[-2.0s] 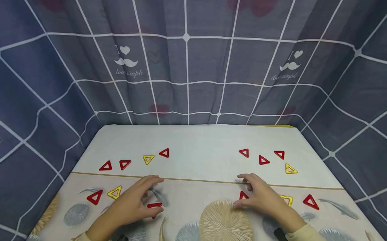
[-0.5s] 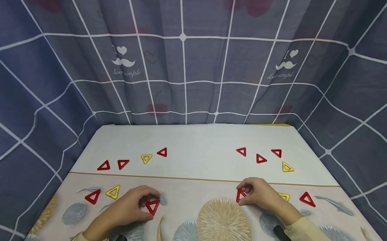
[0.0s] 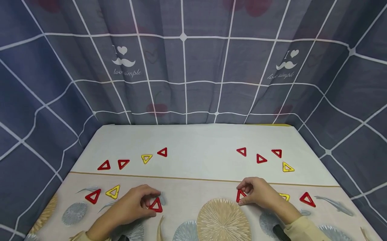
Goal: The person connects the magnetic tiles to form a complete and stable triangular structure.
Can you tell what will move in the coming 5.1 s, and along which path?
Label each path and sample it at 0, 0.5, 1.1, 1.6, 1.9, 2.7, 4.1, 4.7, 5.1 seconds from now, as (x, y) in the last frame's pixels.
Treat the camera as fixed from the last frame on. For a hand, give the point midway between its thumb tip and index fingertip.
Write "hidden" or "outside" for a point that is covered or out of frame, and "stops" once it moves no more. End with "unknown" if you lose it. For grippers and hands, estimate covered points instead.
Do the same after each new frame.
red triangular magnetic tile: (155, 206) (156, 208) (165, 199) (187, 186) (196, 184) (202, 184) stops
left hand: (157, 208) (155, 210) (164, 202) (186, 189) (194, 187) (199, 185) stops

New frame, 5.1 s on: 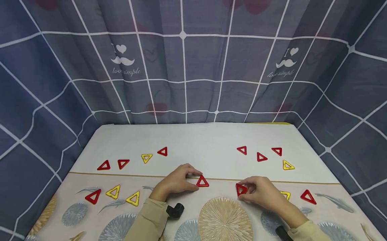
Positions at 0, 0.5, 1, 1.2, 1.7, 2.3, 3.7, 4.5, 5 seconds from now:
red triangular tile with yellow back: (241, 189) (236, 190) (232, 188) (227, 183) (211, 177) (207, 180) stops
left hand: (199, 184) (199, 184) (200, 184) (200, 184) (200, 184) (200, 184) (179, 188) (140, 196) (135, 202)
right hand: (238, 196) (233, 195) (229, 193) (224, 188) (208, 181) (205, 184) stops

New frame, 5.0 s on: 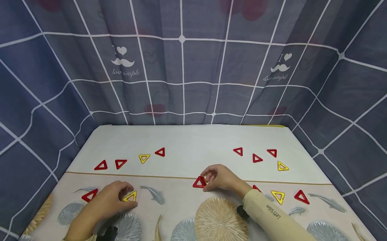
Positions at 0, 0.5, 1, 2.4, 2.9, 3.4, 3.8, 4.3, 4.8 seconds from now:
yellow triangular magnetic tile: (131, 197) (133, 196) (143, 191) (191, 179) (196, 181) stops
left hand: (132, 201) (135, 202) (144, 196) (190, 183) (195, 184) stops

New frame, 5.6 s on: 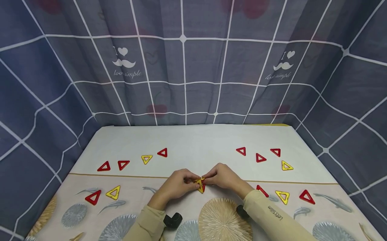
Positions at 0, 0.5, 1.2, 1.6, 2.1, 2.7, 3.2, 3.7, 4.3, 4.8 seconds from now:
red triangular tile with yellow back: (262, 191) (262, 191) (262, 191) (262, 191) (262, 191) (260, 192) (260, 188) (254, 188) (245, 181) (231, 180)
right hand: (201, 184) (201, 183) (218, 181) (249, 185) (260, 194) (258, 196) (256, 193) (251, 194) (243, 186) (228, 185)

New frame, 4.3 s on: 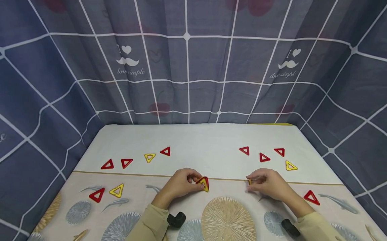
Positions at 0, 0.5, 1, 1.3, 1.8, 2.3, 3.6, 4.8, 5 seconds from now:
red triangular magnetic tile: (204, 185) (204, 185) (204, 185) (204, 185) (204, 185) (204, 185) (200, 179) (170, 174) (170, 174)
red triangular tile with yellow back: (203, 179) (202, 179) (203, 179) (202, 180) (203, 180) (203, 181) (200, 177) (170, 173) (170, 172)
yellow triangular magnetic tile: (203, 184) (204, 184) (204, 184) (203, 184) (203, 184) (204, 184) (200, 178) (170, 173) (170, 173)
red triangular tile with yellow back: (250, 181) (235, 180) (223, 180) (215, 180) (208, 181) (207, 183) (204, 177) (173, 172) (173, 172)
left hand: (201, 185) (202, 186) (202, 186) (202, 186) (202, 186) (203, 187) (202, 181) (171, 175) (170, 175)
right hand: (247, 186) (231, 185) (220, 185) (211, 185) (206, 185) (206, 187) (229, 191) (285, 200) (286, 200)

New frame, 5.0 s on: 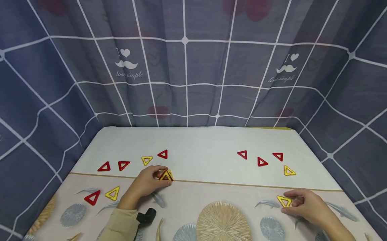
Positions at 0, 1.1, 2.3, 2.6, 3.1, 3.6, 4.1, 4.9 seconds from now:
yellow triangular magnetic tile: (284, 202) (265, 192) (211, 187) (209, 190) stops
left hand: (167, 177) (167, 178) (167, 177) (167, 178) (167, 178) (167, 177) (163, 178) (120, 189)
right hand: (284, 205) (263, 198) (208, 193) (209, 194) (210, 194) (207, 193) stops

